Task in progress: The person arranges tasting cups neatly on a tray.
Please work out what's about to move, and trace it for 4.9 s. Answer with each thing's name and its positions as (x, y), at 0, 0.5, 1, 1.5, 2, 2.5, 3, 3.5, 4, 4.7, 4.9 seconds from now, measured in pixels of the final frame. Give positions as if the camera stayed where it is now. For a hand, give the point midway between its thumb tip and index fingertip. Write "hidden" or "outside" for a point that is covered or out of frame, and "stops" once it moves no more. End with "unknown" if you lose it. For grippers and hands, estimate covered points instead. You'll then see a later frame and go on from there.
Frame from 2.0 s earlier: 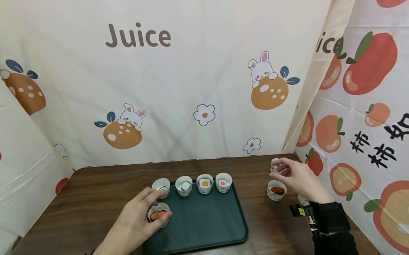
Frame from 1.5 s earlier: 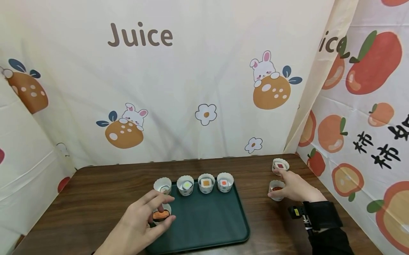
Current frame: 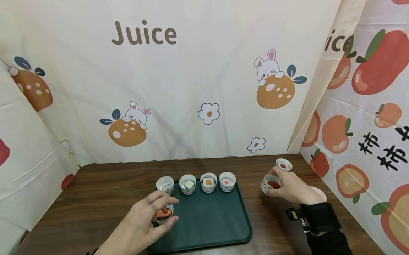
paper cup with red roe sushi: (271, 185) (264, 183) (256, 185) (248, 188) (240, 192) (228, 202) (216, 213) (210, 219) (205, 217) (194, 222) (194, 224)
left hand: (178, 214) (180, 214) (181, 212) (183, 210) (190, 217) (198, 224) (202, 225) (200, 225) (197, 222) (201, 220) (202, 222)
right hand: (268, 186) (260, 184) (252, 187) (243, 190) (235, 195) (223, 204) (211, 217) (203, 222) (206, 217) (205, 222) (205, 223)

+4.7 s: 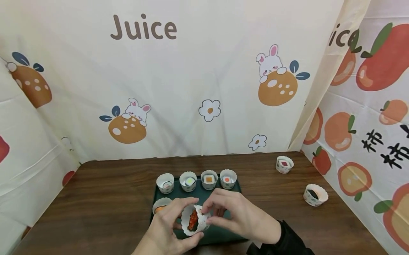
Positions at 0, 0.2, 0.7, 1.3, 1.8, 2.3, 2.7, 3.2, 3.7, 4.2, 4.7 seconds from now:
paper cup with red roe sushi: (194, 220) (195, 222) (191, 215) (190, 205) stops
left hand: (201, 218) (202, 220) (198, 215) (195, 208) (194, 208) (194, 210) (196, 206) (196, 204) (190, 212) stops
right hand: (205, 220) (205, 221) (215, 216) (220, 213) (221, 212) (220, 211) (222, 208) (251, 169) (271, 158) (279, 159) (279, 164)

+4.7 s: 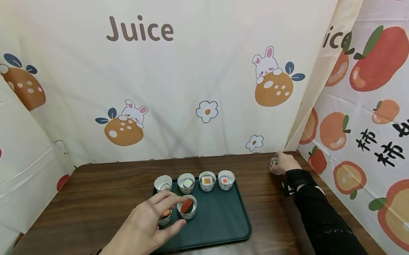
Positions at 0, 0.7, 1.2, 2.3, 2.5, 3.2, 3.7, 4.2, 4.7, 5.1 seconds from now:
paper cup with dark red centered maki: (277, 165) (269, 166) (265, 166) (253, 183) (250, 185) (240, 195) (235, 198) (229, 198) (219, 195) (216, 197)
left hand: (187, 214) (182, 209) (183, 204) (198, 190) (204, 190) (215, 199) (218, 202) (217, 201) (214, 197) (218, 200)
right hand: (276, 164) (268, 165) (261, 164) (240, 184) (237, 187) (226, 197) (221, 200) (222, 200) (224, 199) (224, 204)

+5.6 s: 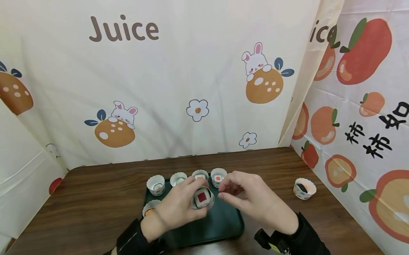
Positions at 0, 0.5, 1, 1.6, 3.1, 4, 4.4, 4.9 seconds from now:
paper cup with seaweed-banded salmon nigiri: (304, 188) (304, 188) (304, 188) (304, 188) (304, 190) (290, 182) (276, 180) (263, 180)
left hand: (208, 200) (209, 198) (207, 206) (208, 204) (183, 193) (180, 189) (183, 189) (200, 189)
right hand: (220, 196) (226, 195) (225, 196) (224, 195) (306, 185) (288, 182) (272, 182) (259, 182)

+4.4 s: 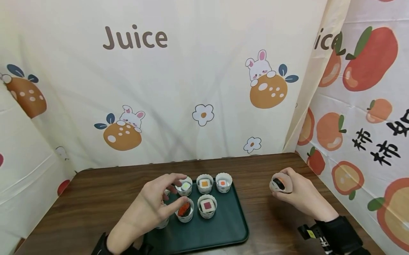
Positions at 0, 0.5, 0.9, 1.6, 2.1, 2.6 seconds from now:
paper cup with seaweed-banded salmon nigiri: (281, 184) (268, 183) (256, 186) (245, 190) (233, 188) (233, 196)
left hand: (188, 191) (205, 192) (227, 193) (241, 194) (235, 188) (238, 198)
right hand: (277, 186) (264, 187) (252, 191) (240, 195) (241, 194) (246, 199)

